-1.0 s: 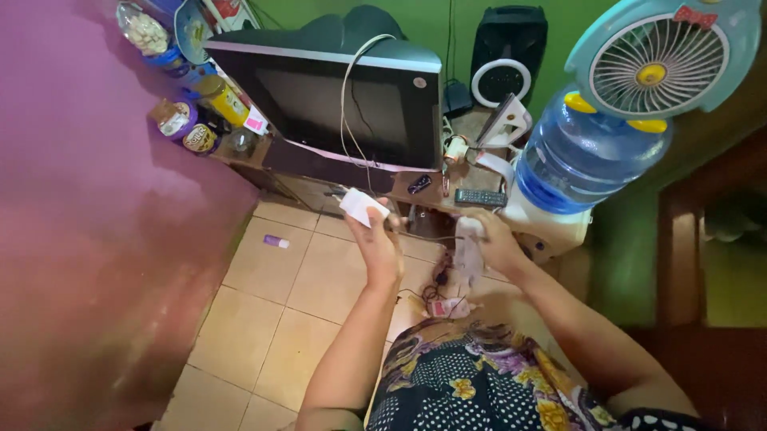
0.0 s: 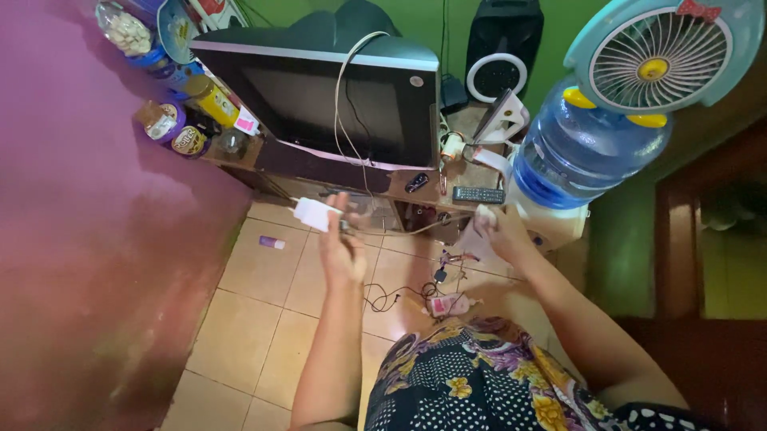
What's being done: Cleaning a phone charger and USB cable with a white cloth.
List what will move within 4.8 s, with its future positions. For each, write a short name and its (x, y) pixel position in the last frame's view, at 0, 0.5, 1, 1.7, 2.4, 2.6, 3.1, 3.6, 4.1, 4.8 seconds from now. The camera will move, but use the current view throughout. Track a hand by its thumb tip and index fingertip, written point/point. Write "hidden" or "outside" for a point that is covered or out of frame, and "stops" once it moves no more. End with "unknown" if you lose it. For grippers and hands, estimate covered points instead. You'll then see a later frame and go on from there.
white phone charger with USB cable: (316, 215) (375, 198) (255, 215) (401, 227) (226, 236) (264, 243) (414, 240) (336, 219) (343, 229) (334, 226)
white cloth: (479, 236) (425, 253) (461, 267) (438, 275) (466, 258) (484, 252) (435, 249) (476, 262) (474, 234) (454, 276)
left hand: (329, 211)/(328, 193) (397, 206)/(389, 199) (286, 214)/(270, 200) (420, 237)/(424, 235) (267, 231)/(258, 227) (297, 247)/(286, 237) (413, 246)/(413, 233) (357, 230)/(355, 226) (356, 238)/(357, 236) (355, 235)/(354, 228)
right hand: (485, 221)/(485, 207) (415, 255)/(411, 231) (470, 254)/(463, 241) (444, 261)/(436, 243) (473, 254)/(465, 240) (492, 242)/(480, 226) (443, 249)/(437, 237) (476, 236)/(468, 223) (499, 226)/(487, 203) (457, 250)/(451, 238)

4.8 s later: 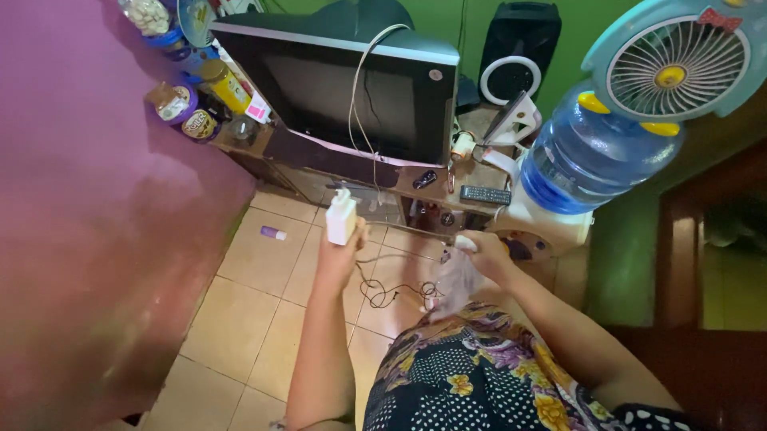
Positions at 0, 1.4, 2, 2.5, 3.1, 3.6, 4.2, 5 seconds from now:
white phone charger with USB cable: (340, 219) (387, 179) (497, 73) (487, 28) (450, 59) (382, 38) (376, 43) (370, 67)
white cloth: (457, 275) (398, 250) (478, 153) (473, 118) (462, 123) (461, 134) (468, 135) (460, 182)
left hand: (361, 229)/(360, 222) (377, 203)/(368, 187) (328, 180)/(333, 180) (320, 87)/(321, 76) (339, 69)/(341, 58) (351, 67)/(350, 60) (356, 87)/(350, 71) (355, 173)/(345, 150)
right hand: (460, 250)/(455, 238) (387, 190)/(385, 191) (501, 80)/(488, 78) (489, 38)/(475, 42) (455, 73)/(445, 79) (447, 90)/(446, 99) (458, 92)/(453, 97) (460, 135)/(456, 141)

